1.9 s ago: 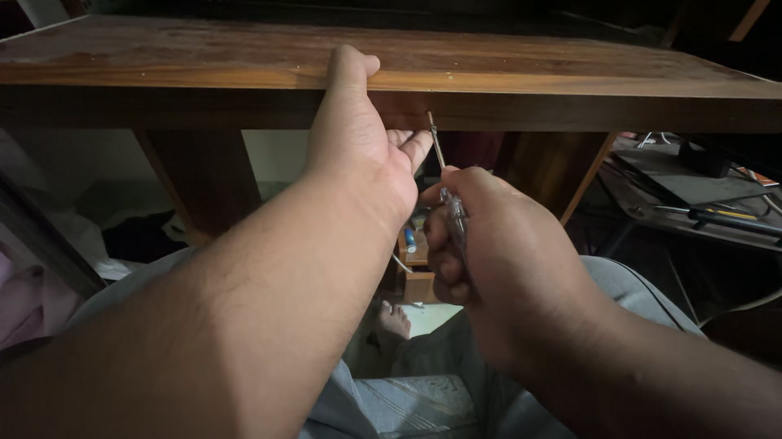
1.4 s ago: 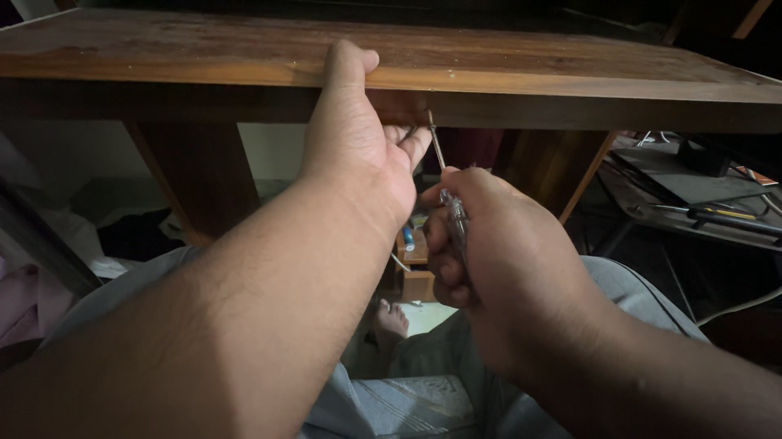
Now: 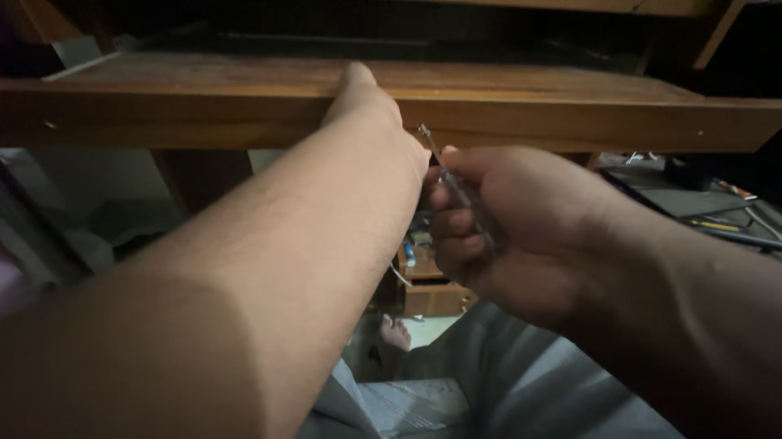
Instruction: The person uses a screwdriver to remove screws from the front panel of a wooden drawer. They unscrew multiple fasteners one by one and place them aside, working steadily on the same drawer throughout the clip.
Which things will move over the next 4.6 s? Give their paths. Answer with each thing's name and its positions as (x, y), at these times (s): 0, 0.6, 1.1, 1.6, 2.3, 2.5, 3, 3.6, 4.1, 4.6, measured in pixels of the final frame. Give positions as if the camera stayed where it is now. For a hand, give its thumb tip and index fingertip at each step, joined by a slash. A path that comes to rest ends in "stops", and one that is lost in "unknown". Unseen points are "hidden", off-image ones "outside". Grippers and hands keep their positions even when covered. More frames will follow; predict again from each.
clear-handled screwdriver: (455, 189) (456, 215) (453, 190) (453, 184) (455, 203) (451, 202) (452, 189) (456, 183) (455, 190) (453, 189)
left hand: (365, 45)/(363, 118) outside/(370, 72) outside/(371, 59) outside/(369, 66) outside/(368, 72) outside/(369, 73) outside/(373, 76) outside/(372, 83) outside/(372, 85) (374, 1)/(371, 93)
right hand: (450, 160)/(443, 183) (457, 192)/(431, 213) (448, 173)/(462, 201) (440, 153)/(442, 188) (462, 180)/(457, 217) (444, 183)/(447, 209) (455, 162)/(451, 202) (461, 168)/(458, 189) (451, 156)/(464, 198) (455, 163)/(447, 200)

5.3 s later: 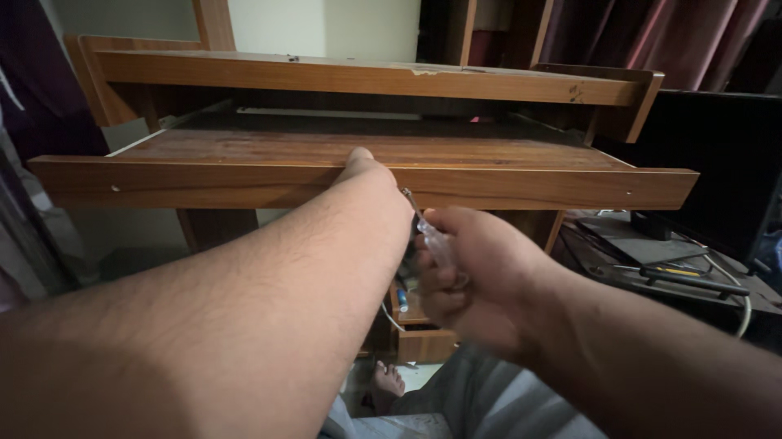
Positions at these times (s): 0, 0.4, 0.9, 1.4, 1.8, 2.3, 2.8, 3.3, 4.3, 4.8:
left hand: (364, 101)/(364, 163) (361, 101)/(363, 164) (355, 76)/(358, 142) (345, 37)/(352, 113) (348, 26)/(355, 106) (353, 33)/(361, 109) (352, 51)/(360, 122) (351, 66)/(357, 133) (352, 87)/(359, 148) (354, 99)/(362, 158)
right hand: (432, 221)/(425, 242) (425, 214)/(432, 241) (438, 222)/(437, 238) (429, 229)/(436, 251) (433, 226)/(428, 254) (428, 221)/(429, 242) (438, 226)/(436, 252) (437, 219)/(443, 245) (431, 229)/(434, 253) (431, 223)/(436, 243)

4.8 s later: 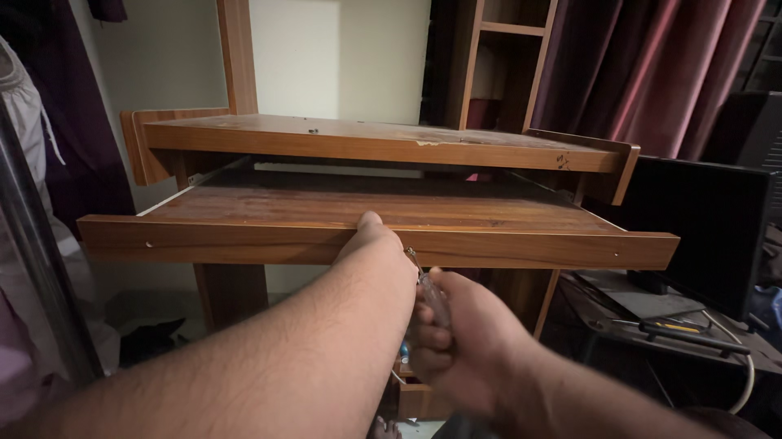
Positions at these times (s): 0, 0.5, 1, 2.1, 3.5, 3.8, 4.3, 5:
clear-handled screwdriver: (430, 291) (417, 274) (425, 286) (434, 286) (419, 282) (423, 275) (416, 279) (431, 283)
left hand: (360, 171)/(364, 218) (364, 179)/(368, 225) (362, 182)/(366, 226) (364, 209)/(369, 250) (361, 225)/(367, 263) (361, 226)/(368, 263) (365, 224)/(372, 260) (364, 213)/(382, 255)
right hand: (425, 282)/(429, 302) (424, 278)/(422, 308) (427, 277)/(424, 287) (429, 285)/(447, 318) (421, 283)/(433, 294) (422, 277)/(430, 296) (427, 285)/(436, 307) (433, 265)/(431, 292)

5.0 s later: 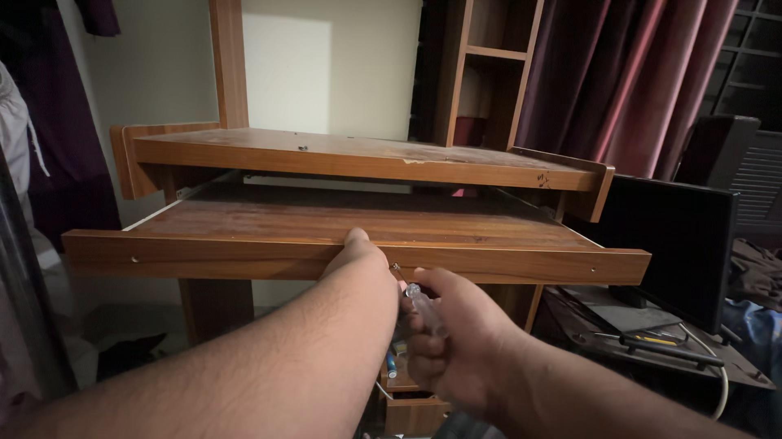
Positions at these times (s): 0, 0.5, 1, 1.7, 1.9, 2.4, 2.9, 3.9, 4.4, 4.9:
clear-handled screwdriver: (419, 301) (406, 292) (408, 296) (414, 295) (407, 293) (411, 297) (406, 290) (416, 307) (408, 292) (415, 300)
right hand: (421, 283)/(418, 309) (419, 314)/(416, 313) (412, 289)/(418, 304) (429, 323)/(430, 316) (416, 312)/(409, 304) (413, 286)/(414, 298) (406, 292)/(431, 326) (414, 288)/(420, 320) (426, 322)/(433, 317) (412, 281)/(416, 302)

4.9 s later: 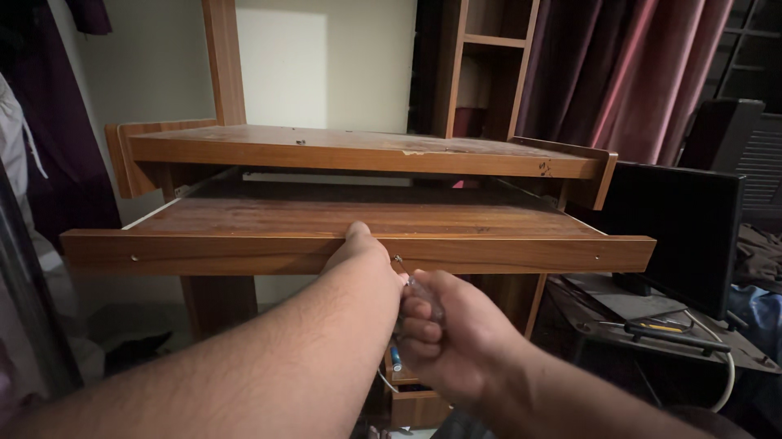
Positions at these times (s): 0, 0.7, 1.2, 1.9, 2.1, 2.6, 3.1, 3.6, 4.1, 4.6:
clear-handled screwdriver: (418, 291) (412, 264) (422, 287) (423, 284) (424, 283) (414, 286) (413, 288) (412, 289) (417, 288) (410, 279)
right hand: (414, 273)/(419, 293) (416, 268)/(426, 296) (448, 321)/(452, 317) (445, 315)/(451, 309) (448, 316)/(451, 310) (433, 316)/(432, 310) (422, 288)/(432, 310) (416, 288)/(435, 322) (424, 307)/(435, 309) (415, 274)/(430, 289)

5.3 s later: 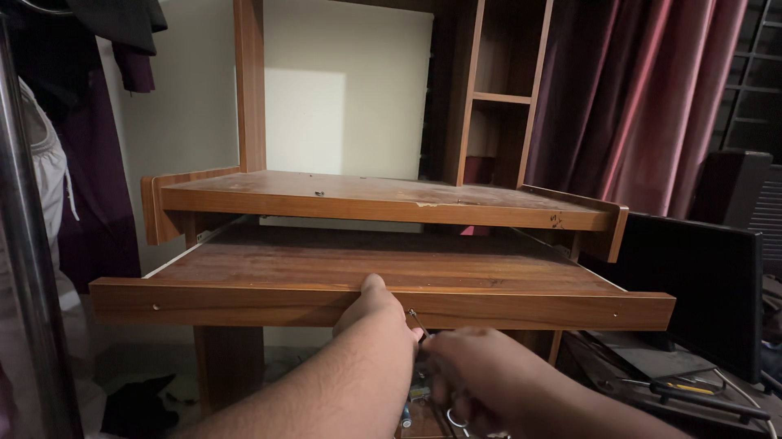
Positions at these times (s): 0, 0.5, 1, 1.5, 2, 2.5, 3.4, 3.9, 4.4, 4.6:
clear-handled screwdriver: (425, 340) (425, 347) (432, 355) (436, 353) (430, 355) (428, 347) (431, 343) stops
left hand: (375, 288)/(379, 320) (376, 286)/(380, 318) (372, 283)/(376, 312) (357, 272)/(366, 332) (354, 282)/(375, 341) (361, 281)/(372, 325) (359, 283)/(382, 336) (365, 283)/(373, 320) (356, 287)/(371, 333) (363, 281)/(371, 322)
right hand: (431, 341)/(438, 384) (430, 373)/(429, 371) (431, 342)/(437, 368) (441, 341)/(437, 362) (434, 345)/(430, 366) (441, 393)/(427, 352) (436, 347)/(433, 377) (439, 369)/(438, 359) (429, 330)/(433, 351) (434, 337)/(435, 360)

